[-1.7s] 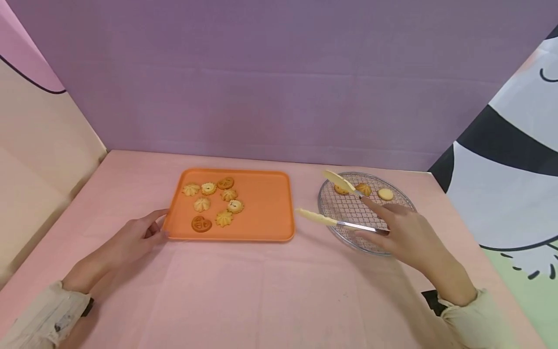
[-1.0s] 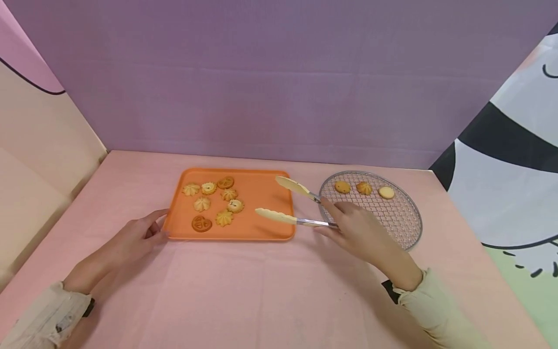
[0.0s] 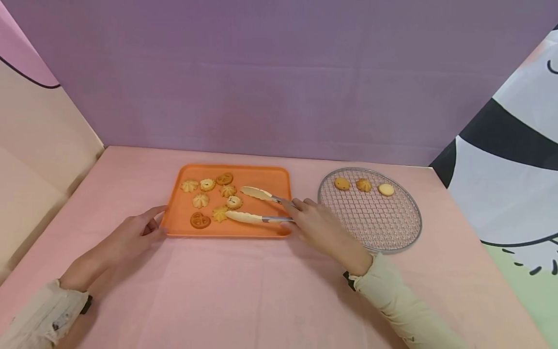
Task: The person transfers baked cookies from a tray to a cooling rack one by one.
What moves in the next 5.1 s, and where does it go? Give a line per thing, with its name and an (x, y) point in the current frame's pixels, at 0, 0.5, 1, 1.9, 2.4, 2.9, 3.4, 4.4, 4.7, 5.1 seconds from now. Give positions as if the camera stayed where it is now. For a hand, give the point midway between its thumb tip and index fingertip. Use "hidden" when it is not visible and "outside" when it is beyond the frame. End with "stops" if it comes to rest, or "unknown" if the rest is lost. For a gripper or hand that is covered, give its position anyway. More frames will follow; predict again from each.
metal tongs with cream tips: (267, 208) (265, 209) (265, 209) (277, 206) (298, 210) (326, 206) (350, 205) (367, 207) stops
pale round swirl cookie with dark chips: (234, 203) (234, 203) (234, 202) (246, 200) (265, 201) (292, 194) (315, 190) (336, 193) stops
right hand: (292, 211) (286, 212) (289, 211) (303, 210) (326, 216) (352, 214) (376, 213) (390, 215) stops

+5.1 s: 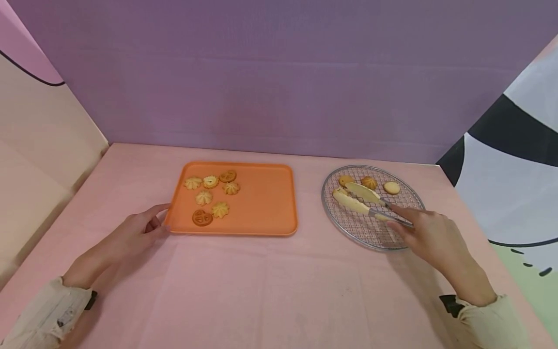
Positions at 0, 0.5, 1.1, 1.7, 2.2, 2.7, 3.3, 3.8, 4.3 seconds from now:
metal tongs with cream tips: (372, 206) (368, 206) (350, 204) (296, 204) (271, 202) (259, 207) (253, 213) (248, 216) (249, 217)
right hand: (394, 215) (390, 214) (373, 210) (321, 208) (296, 204) (285, 209) (280, 216) (276, 219) (276, 221)

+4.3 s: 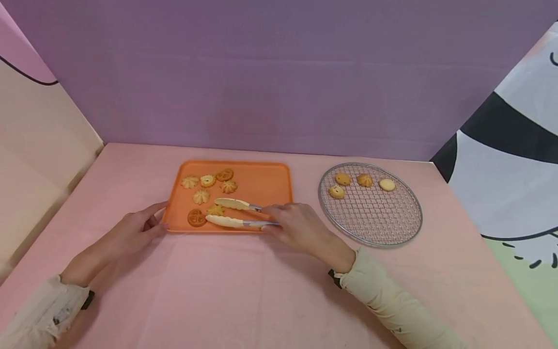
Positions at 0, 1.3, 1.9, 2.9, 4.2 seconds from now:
metal tongs with cream tips: (247, 215) (281, 213) (299, 216) (305, 213) (377, 206)
yellow flower-shaped cookie: (215, 210) (250, 206) (269, 207) (277, 206) hidden
right hand: (274, 219) (307, 219) (324, 222) (330, 221) (400, 218)

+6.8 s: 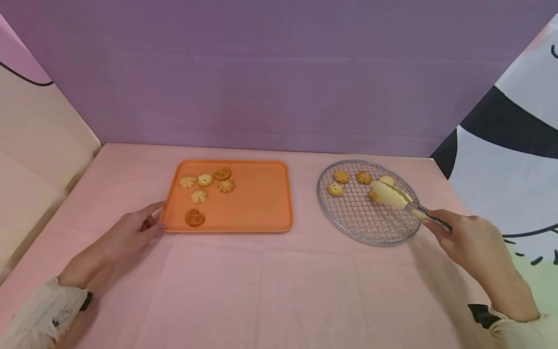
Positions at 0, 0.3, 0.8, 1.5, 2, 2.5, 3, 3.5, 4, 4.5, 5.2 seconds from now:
metal tongs with cream tips: (410, 206) (417, 202) (425, 206) (395, 201) (360, 207) (329, 211) (283, 212) (252, 216) (236, 214) (225, 212) (221, 214)
right hand: (430, 217) (438, 216) (447, 219) (417, 215) (385, 217) (353, 218) (310, 221) (277, 223) (260, 217) (251, 214) (250, 218)

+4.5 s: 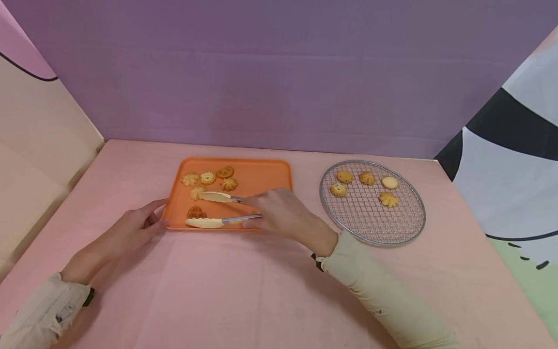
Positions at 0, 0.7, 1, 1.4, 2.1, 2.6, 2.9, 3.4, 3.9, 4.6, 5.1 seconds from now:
metal tongs with cream tips: (228, 210) (224, 212) (225, 214) (232, 213) (252, 213) (267, 214) (277, 214) (303, 216) (326, 219) (364, 214) (383, 210)
brown pretzel-shaped cookie: (196, 213) (199, 212) (200, 212) (204, 212) (223, 214) (237, 215) (245, 212) (271, 213) (293, 212) (329, 202) (350, 196)
right hand: (253, 213) (253, 217) (257, 220) (263, 218) (282, 212) (297, 214) (306, 215) (332, 219) (355, 224) (387, 222) (409, 223)

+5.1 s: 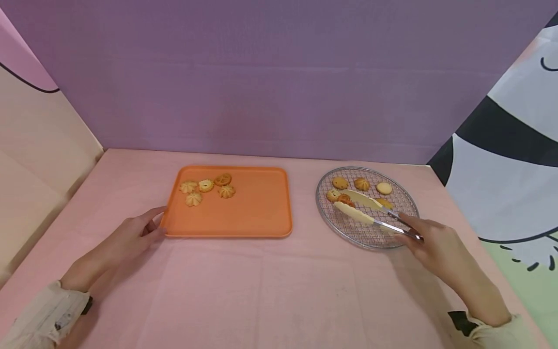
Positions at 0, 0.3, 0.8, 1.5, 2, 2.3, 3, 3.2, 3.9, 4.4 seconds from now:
metal tongs with cream tips: (378, 214) (387, 212) (389, 210) (388, 209) (370, 209) (351, 210) (310, 207) (298, 202) (268, 201) (256, 198)
brown pretzel-shaped cookie: (345, 201) (356, 197) stops
right hand: (403, 226) (412, 223) (413, 220) (412, 218) (394, 218) (376, 217) (333, 211) (324, 207) (293, 203) (281, 202)

